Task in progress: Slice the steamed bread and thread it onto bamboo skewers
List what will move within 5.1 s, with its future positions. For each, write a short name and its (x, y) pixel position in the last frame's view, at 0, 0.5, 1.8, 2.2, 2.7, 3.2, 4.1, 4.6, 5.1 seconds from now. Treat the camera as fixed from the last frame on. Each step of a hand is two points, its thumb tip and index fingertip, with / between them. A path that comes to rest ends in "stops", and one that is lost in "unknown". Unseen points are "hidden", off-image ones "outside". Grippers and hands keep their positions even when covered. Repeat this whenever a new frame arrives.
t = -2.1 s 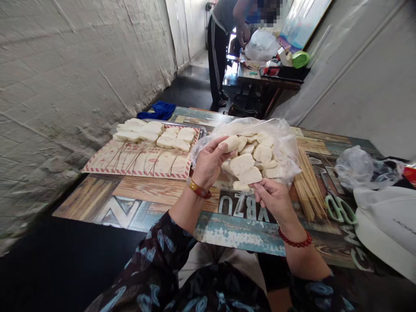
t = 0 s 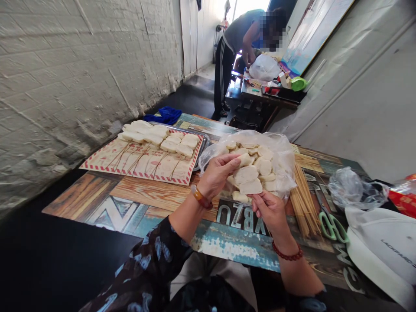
bamboo skewer with bread slices: (248, 181) (249, 182) (247, 181) (247, 180) (240, 177) (241, 178) (247, 174) (242, 173) (252, 173)
steamed bread slice: (242, 159) (244, 163) (243, 163) (240, 159) (236, 155) (237, 155) (240, 154) (232, 152) (250, 149)
left hand: (245, 160)/(246, 156) (246, 163)/(249, 159) (248, 163)/(246, 165) (244, 158)/(245, 151) (241, 156)/(243, 155) (243, 158)/(245, 158) (241, 156)/(249, 157) (238, 157)/(245, 159) (231, 154)/(241, 163)

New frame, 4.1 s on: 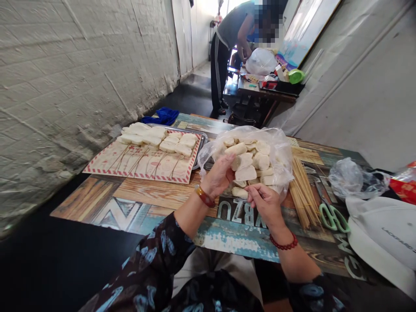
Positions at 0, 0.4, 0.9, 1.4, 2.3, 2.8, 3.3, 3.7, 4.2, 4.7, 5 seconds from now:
bamboo skewer with bread slices: (244, 170) (240, 169) (250, 168) (162, 144) (164, 145) (168, 142) stops
steamed bread slice: (237, 150) (230, 149) (247, 145) (156, 128) (170, 134) (173, 131) stops
bamboo skewer: hidden hidden hidden hidden hidden hidden hidden (306, 178) (320, 171) (327, 174) (289, 161)
left hand: (236, 152)/(245, 152) (233, 153)/(241, 155) (227, 151)/(238, 159) (241, 163)/(243, 169) (237, 163)/(241, 166) (243, 160)/(250, 171) (248, 162)/(249, 163) (242, 157)/(244, 160) (242, 156)/(242, 159) (245, 164)/(246, 165) (239, 178)/(245, 172)
right hand: (248, 186)/(244, 192) (244, 192)/(241, 194) (248, 192)/(245, 192) (161, 165)/(164, 173) (150, 156)/(151, 163) (223, 183)/(218, 180) (312, 178)/(307, 175) (308, 181)/(308, 183) (324, 174)/(319, 171) (331, 174)/(324, 171) (290, 171)/(290, 169)

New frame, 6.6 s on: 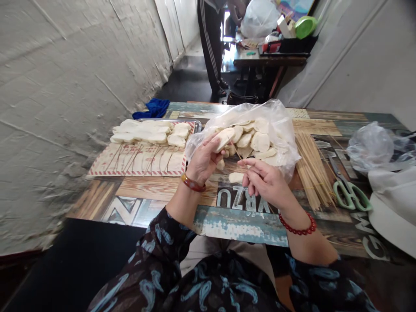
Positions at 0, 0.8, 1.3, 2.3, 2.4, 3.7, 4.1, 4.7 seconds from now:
bamboo skewer: (242, 160) (232, 160) (233, 161) (234, 163) (236, 163) (246, 176) (248, 179) (248, 179)
steamed bread slice: (223, 139) (219, 140) (220, 140) (220, 141) (221, 140) (229, 160) (231, 162) (232, 163)
left hand: (223, 137)/(224, 132) (219, 135)/(220, 136) (222, 136)/(222, 135) (216, 134)/(222, 133) (217, 136)/(223, 133) (222, 156)/(237, 147) (227, 158)/(240, 153) (229, 157)/(243, 155)
right hand: (246, 171)/(238, 166) (240, 174)/(230, 166) (241, 173)/(231, 165) (238, 171)/(231, 172) (238, 172)/(232, 173) (245, 181)/(238, 182) (246, 181)/(238, 185) (245, 181)/(239, 187)

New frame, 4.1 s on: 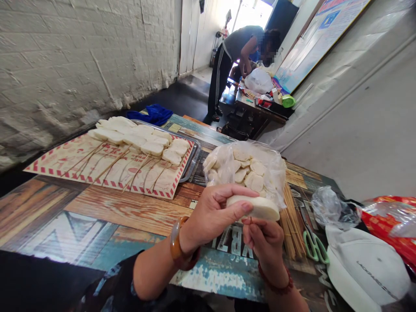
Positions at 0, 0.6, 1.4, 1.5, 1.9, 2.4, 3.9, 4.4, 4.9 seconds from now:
bamboo skewer: (251, 222) (251, 223) (252, 217) (250, 214) (273, 201) (289, 197) (287, 195) (285, 196) (252, 204)
steamed bread slice: (253, 208) (255, 210) (258, 206) (256, 202) (276, 188) (293, 184) (292, 184) (289, 184) (250, 191)
steamed bread slice: hidden hidden hidden hidden hidden hidden (243, 196) (246, 189) (227, 170)
left hand: (255, 206)/(258, 200) (259, 207)/(263, 203) (262, 209)/(261, 193) (259, 204)/(257, 196) (258, 197)/(260, 190) (270, 235)/(272, 234) (249, 208)/(245, 202) (252, 197)/(245, 183) (231, 170)/(226, 164)
right hand: (247, 224)/(239, 227) (247, 224)/(240, 229) (249, 216)/(241, 234) (247, 215)/(239, 223) (270, 204)/(262, 203) (288, 201)/(277, 197) (291, 199)/(277, 195) (286, 199)/(273, 196) (252, 208)/(245, 209)

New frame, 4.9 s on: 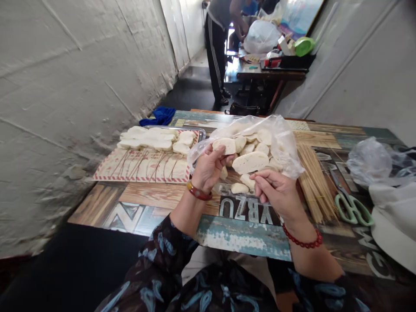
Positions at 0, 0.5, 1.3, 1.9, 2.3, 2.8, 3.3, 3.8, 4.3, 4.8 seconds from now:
bamboo skewer: (254, 173) (241, 179) (243, 176) (243, 177) (243, 176) (244, 175) (244, 176) (246, 178) stops
steamed bread slice: (250, 162) (236, 169) (238, 167) (238, 167) (239, 166) (241, 165) (241, 166) (247, 168) (250, 171) (247, 173)
steamed bread slice: (224, 146) (219, 146) (223, 146) (223, 146) (226, 147) (231, 150) (227, 150) (232, 154) (235, 156) (232, 158)
left hand: (227, 145)/(223, 141) (219, 141)/(220, 141) (223, 144)/(223, 142) (224, 144)/(224, 143) (230, 147)/(227, 141) (234, 149)/(231, 142) (227, 147)/(230, 140) (231, 152)/(235, 148) (236, 155)/(239, 151) (231, 153)/(236, 150)
right hand: (254, 177)/(248, 180) (242, 183)/(237, 185) (241, 180)/(238, 181) (242, 180)/(238, 181) (242, 178)/(239, 181) (243, 177)/(240, 181) (243, 180)/(240, 181) (244, 180)/(240, 184) (245, 180)/(243, 191) (243, 180)/(242, 194)

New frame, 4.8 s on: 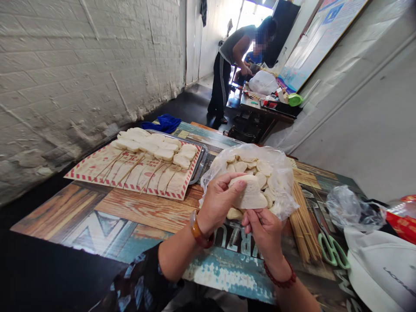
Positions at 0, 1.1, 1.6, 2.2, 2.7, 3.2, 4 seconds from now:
bamboo skewer: (251, 208) (253, 208) (244, 201) (245, 200) (252, 203) (261, 200) (291, 196)
steamed bread slice: (252, 200) (252, 201) (243, 190) (243, 188) (250, 195) (260, 192) (291, 187)
steamed bread slice: (245, 185) (246, 187) (238, 176) (240, 177) (246, 180) (254, 177) (289, 170)
left hand: (248, 181)/(248, 177) (250, 183)/(250, 184) (242, 173)/(240, 171) (244, 174)/(242, 172) (249, 179)/(247, 171) (257, 183)/(253, 177) (253, 203)/(253, 202)
right hand: (247, 207)/(243, 221) (246, 207)/(249, 212) (246, 205)/(244, 206) (246, 204)/(243, 210) (252, 202)/(247, 206) (262, 200)/(257, 204) (290, 195)/(282, 201)

